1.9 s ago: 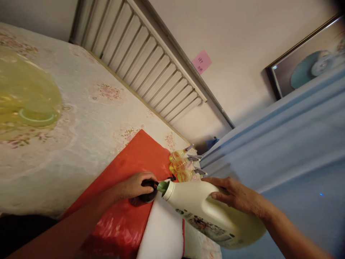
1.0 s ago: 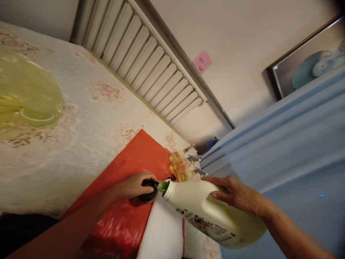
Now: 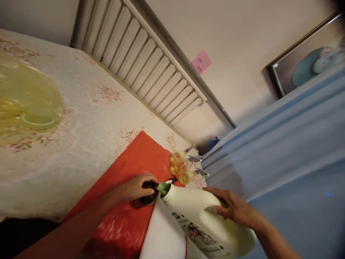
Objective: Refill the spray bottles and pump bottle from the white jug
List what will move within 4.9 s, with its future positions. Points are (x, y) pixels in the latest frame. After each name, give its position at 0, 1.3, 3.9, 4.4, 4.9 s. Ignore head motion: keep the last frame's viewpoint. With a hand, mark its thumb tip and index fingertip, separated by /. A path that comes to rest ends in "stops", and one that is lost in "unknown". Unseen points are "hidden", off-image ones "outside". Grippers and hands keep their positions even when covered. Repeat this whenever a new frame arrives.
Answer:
white detergent jug: (205, 223) (161, 153) (155, 154) stops
black pump head with tube: (174, 180) (174, 180) (193, 169) (175, 177) (165, 184)
right hand: (210, 208)/(201, 193) (175, 163)/(173, 155) (192, 170)/(193, 166) (171, 180)/(172, 172) (161, 188)/(162, 179)

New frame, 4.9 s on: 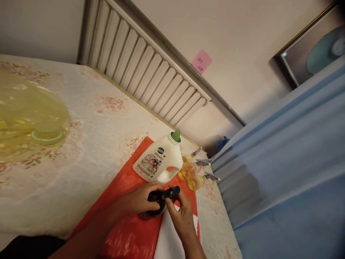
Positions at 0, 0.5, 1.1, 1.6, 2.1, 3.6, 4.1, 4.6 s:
black pump head with tube: (172, 192) (169, 195) (166, 196) (167, 194) (167, 195) (163, 185) stops
left hand: (156, 206)/(166, 194) (156, 206)/(165, 195) (161, 206)/(167, 194) (162, 206)/(166, 195) (161, 206)/(166, 195) (157, 201)/(158, 181) (159, 203)/(163, 184) (162, 203)/(164, 186)
right hand: (168, 198)/(168, 188) (163, 200)/(163, 194) (160, 203)/(164, 187) (159, 201)/(162, 192) (160, 201)/(163, 192) (160, 196)/(165, 191) (158, 196)/(164, 188) (160, 195)/(163, 189)

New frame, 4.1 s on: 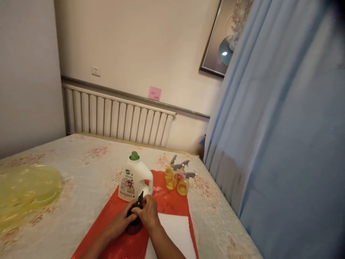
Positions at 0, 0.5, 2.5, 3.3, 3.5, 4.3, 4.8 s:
dark round pump bottle: (134, 222) (134, 222) (132, 222) (133, 222) (134, 219) (173, 196) (175, 195)
black pump head with tube: (140, 199) (142, 200) (139, 204) (139, 205) (144, 200) (181, 184) (182, 183)
left hand: (136, 215)/(141, 200) (138, 214)/(141, 201) (111, 217)/(116, 209) (105, 227)/(110, 226) (104, 230)/(110, 228) (104, 231)/(109, 227) (103, 233)/(109, 226)
right hand: (135, 210)/(139, 202) (136, 209)/(138, 203) (136, 209)/(139, 209) (135, 211)/(139, 208) (140, 205)/(143, 206) (176, 185)/(180, 187) (178, 183)/(181, 187)

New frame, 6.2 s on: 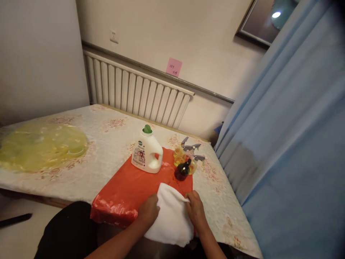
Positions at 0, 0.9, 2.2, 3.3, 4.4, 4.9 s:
folded white cloth: (171, 215) (127, 199) (126, 201) (118, 202) (146, 239) (168, 228)
left hand: (156, 207)/(157, 203) (110, 189)/(110, 189) (122, 176)/(126, 173) (112, 180)/(115, 175) unknown
right hand: (189, 201)/(185, 200) (150, 182)/(148, 173) (146, 182)/(145, 178) (129, 190)/(129, 180) (162, 234)/(160, 235) (190, 222)/(186, 222)

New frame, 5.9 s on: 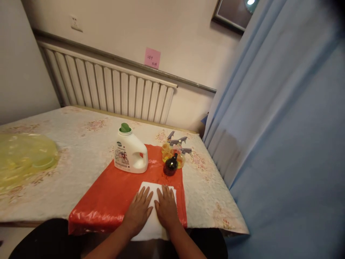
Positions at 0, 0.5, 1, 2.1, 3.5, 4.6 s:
left hand: (150, 206)/(153, 193) (150, 205)/(153, 193) (147, 206)/(149, 196) (135, 212)/(134, 209) (135, 215)/(134, 214) (135, 212)/(134, 215)
right hand: (156, 201)/(157, 189) (158, 200)/(159, 189) (180, 209)/(177, 207) (173, 212)/(176, 213) (178, 219)/(176, 214) (178, 217)/(176, 216)

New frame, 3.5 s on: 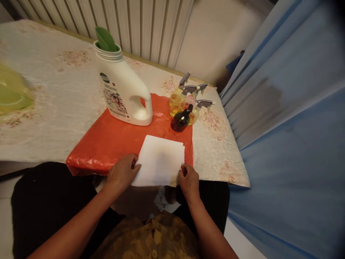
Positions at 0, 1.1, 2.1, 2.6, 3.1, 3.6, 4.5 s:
left hand: (138, 165)/(136, 164) (137, 163)/(136, 164) (134, 164)/(133, 164) (133, 164)/(133, 164) (132, 163)/(133, 164) (132, 162)/(133, 164) (145, 156)/(148, 146)
right hand: (183, 171)/(181, 166) (183, 170)/(180, 168) (177, 161)/(175, 154) (170, 162)/(166, 154) stops

